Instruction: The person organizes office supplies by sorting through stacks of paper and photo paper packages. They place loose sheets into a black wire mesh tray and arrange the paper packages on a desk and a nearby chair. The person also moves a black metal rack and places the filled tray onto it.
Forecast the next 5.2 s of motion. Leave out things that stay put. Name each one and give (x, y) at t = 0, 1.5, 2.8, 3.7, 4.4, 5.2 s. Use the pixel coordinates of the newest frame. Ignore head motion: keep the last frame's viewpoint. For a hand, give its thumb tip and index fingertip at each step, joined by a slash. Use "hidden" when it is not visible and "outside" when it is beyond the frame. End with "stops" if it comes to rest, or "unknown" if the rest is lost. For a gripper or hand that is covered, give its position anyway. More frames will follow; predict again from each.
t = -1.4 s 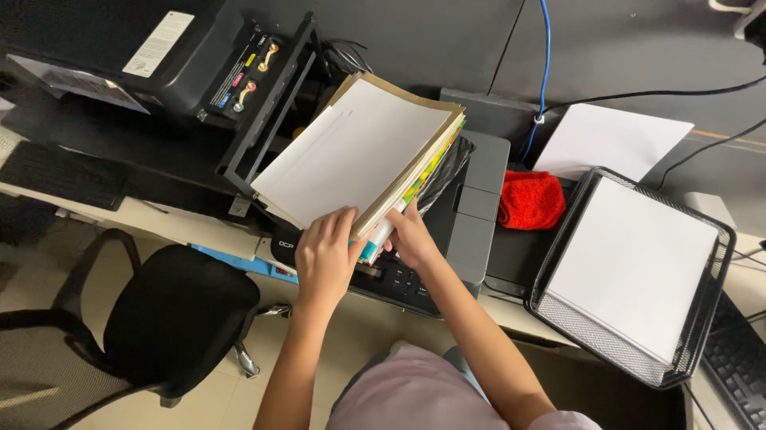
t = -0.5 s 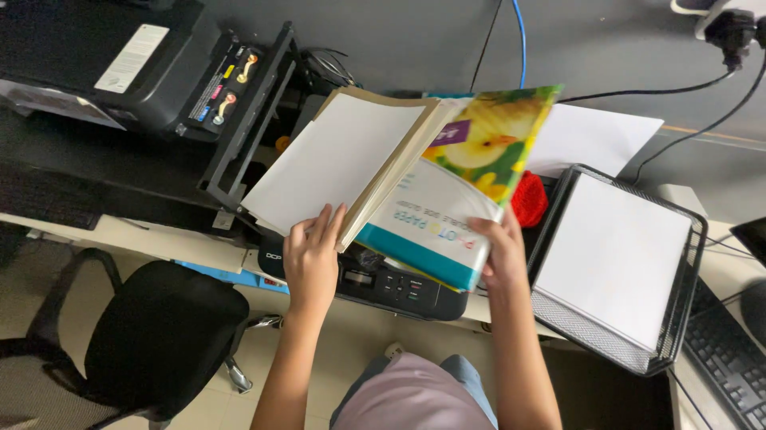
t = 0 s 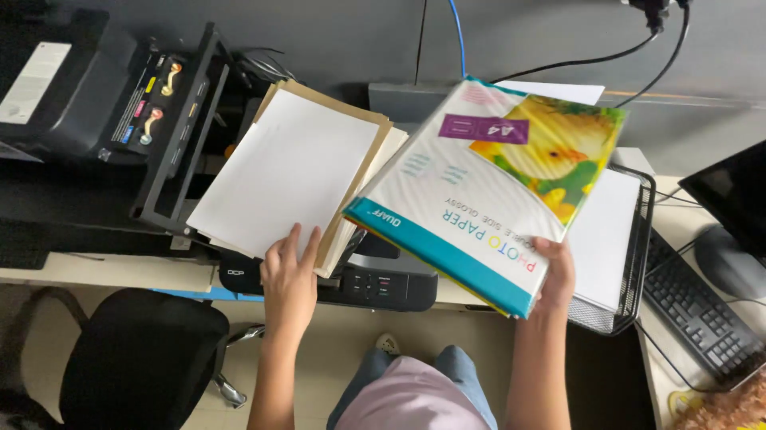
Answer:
stack of white sheets and brown folders: (291, 173) (271, 178) hidden hidden hidden hidden
teal and white photo paper packs: (485, 191) (392, 211) outside outside outside outside
green and orange photo paper pack: hidden hidden (623, 321) (632, 257) (683, 301) (727, 347)
red satin photo paper pack: hidden hidden (681, 261) (666, 186) (697, 228) (736, 280)
left hand: (308, 270)/(317, 229) (329, 248)/(340, 233) (667, 316)/(661, 313) (664, 225)/(655, 223) (710, 260)/(700, 255) (747, 258)/(731, 261)
right hand: (541, 242)/(536, 210) (474, 242)/(466, 218) outside outside (765, 362)/(764, 360) outside

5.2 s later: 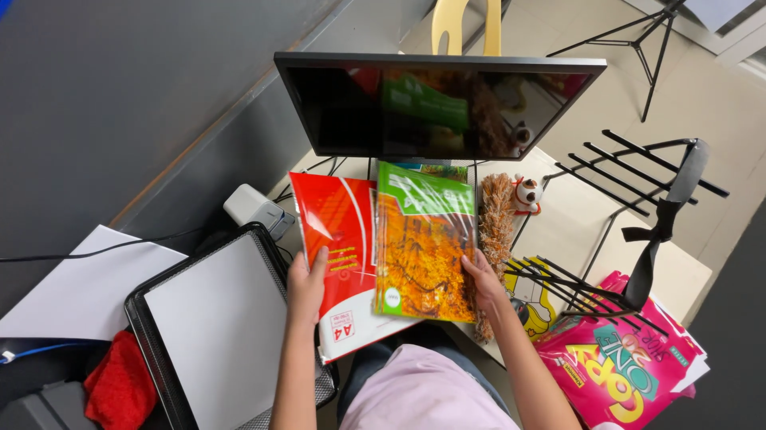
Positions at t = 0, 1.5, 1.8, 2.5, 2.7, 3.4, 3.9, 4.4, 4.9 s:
teal and white photo paper packs: (436, 171) hidden hidden hidden hidden hidden (458, 179) (486, 206) (469, 254)
green and orange photo paper pack: (425, 244) (406, 173) (406, 173) (392, 177) (385, 178) (402, 172) (433, 224) (435, 278) (436, 279)
red satin photo paper pack: (341, 265) (407, 234) (407, 235) (412, 242) (412, 244) (408, 250) (425, 247) (433, 285) (435, 285)
left hand: (323, 250)/(328, 249) (380, 228)/(369, 221) (387, 235)/(366, 226) (381, 225)/(372, 228) (381, 225)/(376, 229) (376, 239)/(380, 234) (376, 250)/(374, 238) (403, 273)/(393, 235) (406, 274)/(387, 245)
right hand: (461, 256)/(457, 245) (443, 243)/(448, 243) (441, 242)/(451, 244) (448, 239)/(456, 247) (444, 237)/(455, 251) (450, 237)/(465, 229) (457, 262)/(460, 249) (457, 276)/(479, 245) (456, 279)/(467, 252)

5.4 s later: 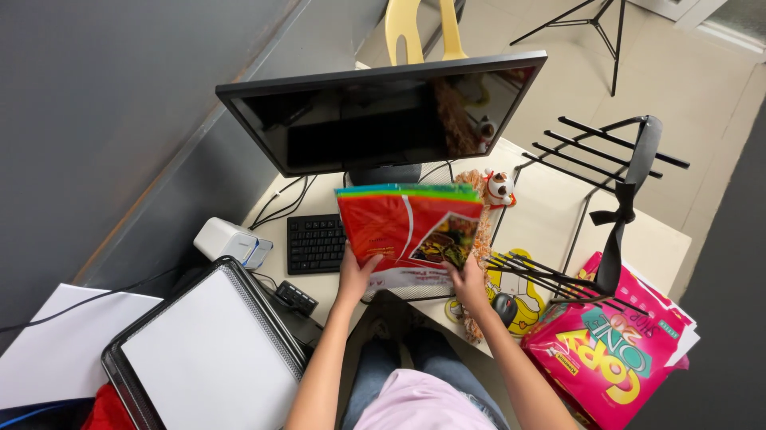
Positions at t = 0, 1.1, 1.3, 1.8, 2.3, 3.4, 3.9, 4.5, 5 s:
teal and white photo paper packs: (401, 188) (413, 259) (412, 255) hidden hidden hidden hidden hidden hidden
green and orange photo paper pack: (413, 193) (415, 278) (415, 270) (402, 169) hidden hidden hidden hidden hidden
red satin photo paper pack: (409, 236) (416, 285) (415, 277) (405, 235) (399, 234) (399, 231) (399, 233) (388, 250) (381, 250)
black wire mesh tray: (401, 281) (401, 281) (401, 281) (401, 281) (401, 281) (397, 231) (400, 235) (390, 252) (384, 252)
left hand: (380, 255)/(363, 237) (374, 265)/(365, 254) (376, 263)/(365, 250) (375, 251)/(361, 243) (372, 242)/(360, 239) (353, 255)/(338, 249) (347, 271)/(341, 261) (331, 288)/(328, 283) (334, 282)/(322, 277)
right hand: (445, 264)/(452, 253) (436, 261)/(445, 241) (437, 257)/(444, 236) (439, 256)/(449, 244) (427, 242)/(438, 237) (447, 259)/(458, 240) (439, 263)/(454, 236) (441, 273)/(450, 259) (433, 274)/(443, 273)

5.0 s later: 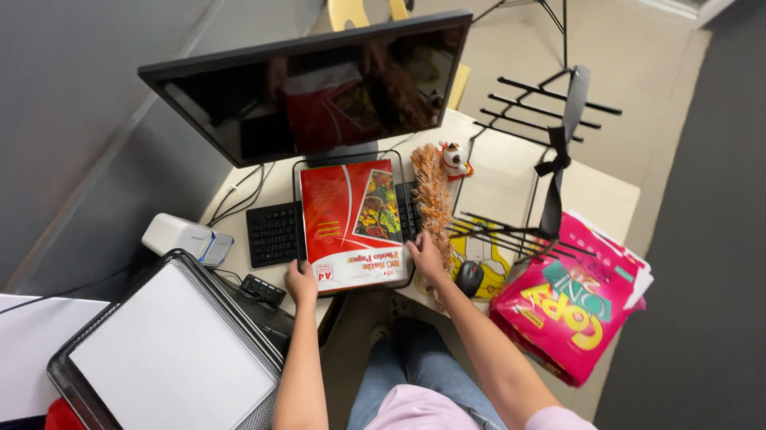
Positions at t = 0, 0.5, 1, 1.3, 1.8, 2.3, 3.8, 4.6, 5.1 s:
red satin photo paper pack: (353, 225) (361, 239) (376, 279) (344, 316) outside outside outside stops
black wire mesh tray: (354, 225) (357, 244) (366, 294) (325, 348) outside outside outside stops
pink Copy One paper reams: (569, 299) (569, 299) (569, 299) (569, 299) (569, 299) (569, 299) (528, 273) (518, 268) (514, 293)
left hand: (308, 260)/(295, 257) (309, 272)/(309, 278) (316, 329)/(319, 333) (285, 386)/(291, 388) outside outside (507, 328)/(495, 304) (515, 277)/(492, 272) (522, 291)/(505, 297)
right hand: (407, 243)/(417, 242) (421, 239)/(425, 241) (458, 275)/(458, 277) (447, 293)/(445, 294) (289, 358)/(294, 355) (266, 386)/(273, 374) (590, 365)/(592, 352) (589, 307)/(598, 310) (595, 310)/(583, 304)

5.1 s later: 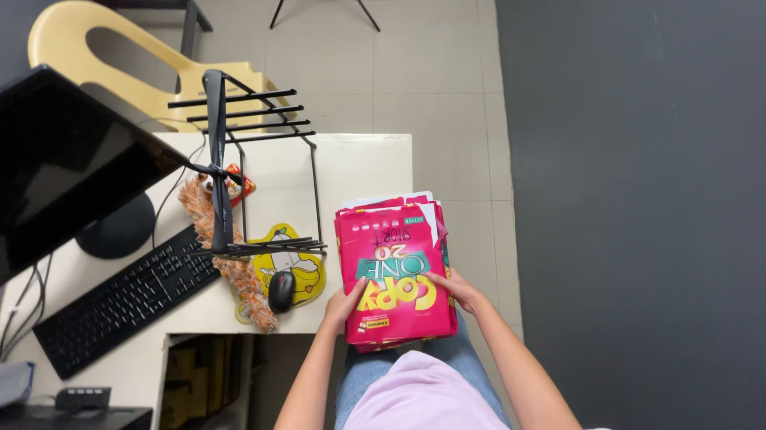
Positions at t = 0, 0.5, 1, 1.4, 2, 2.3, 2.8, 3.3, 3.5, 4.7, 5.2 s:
pink Copy One paper reams: (395, 274) (423, 288) (454, 328) (468, 360) (478, 296) (477, 225) (454, 124) (395, 59) (361, 52) (273, 107) (274, 114)
left hand: (363, 280)/(362, 289) (385, 308)/(397, 322) (417, 355)/(431, 351) (434, 396)/(446, 389) (440, 315)/(452, 312) (441, 237)/(450, 239) (417, 116)/(428, 127) (363, 62)/(374, 71) (340, 63)/(350, 71) (263, 114)/(277, 121) (277, 115)/(277, 127)
right hand: (428, 272)/(429, 267) (447, 270)/(448, 269) (484, 314)/(478, 313) (502, 341)/(496, 345) (518, 275)/(512, 279) (519, 197)/(516, 204) (491, 86)/(488, 98) (410, 7)/(412, 20) outside/(365, 9) (255, 69)/(261, 75) (266, 72)/(267, 74)

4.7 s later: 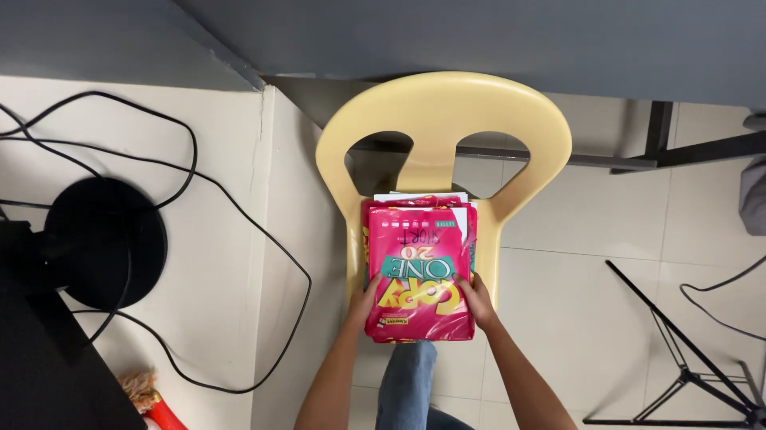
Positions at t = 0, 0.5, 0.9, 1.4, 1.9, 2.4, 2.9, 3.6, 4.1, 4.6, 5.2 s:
pink Copy One paper reams: (419, 270) (416, 262) (441, 178) stops
left hand: (378, 276)/(380, 284) (379, 294)/(370, 283) (395, 379)/(386, 354) outside outside outside outside outside outside outside outside
right hand: (457, 275)/(460, 272) (454, 291)/(465, 278) (416, 372)/(422, 348) outside outside outside outside outside outside outside outside

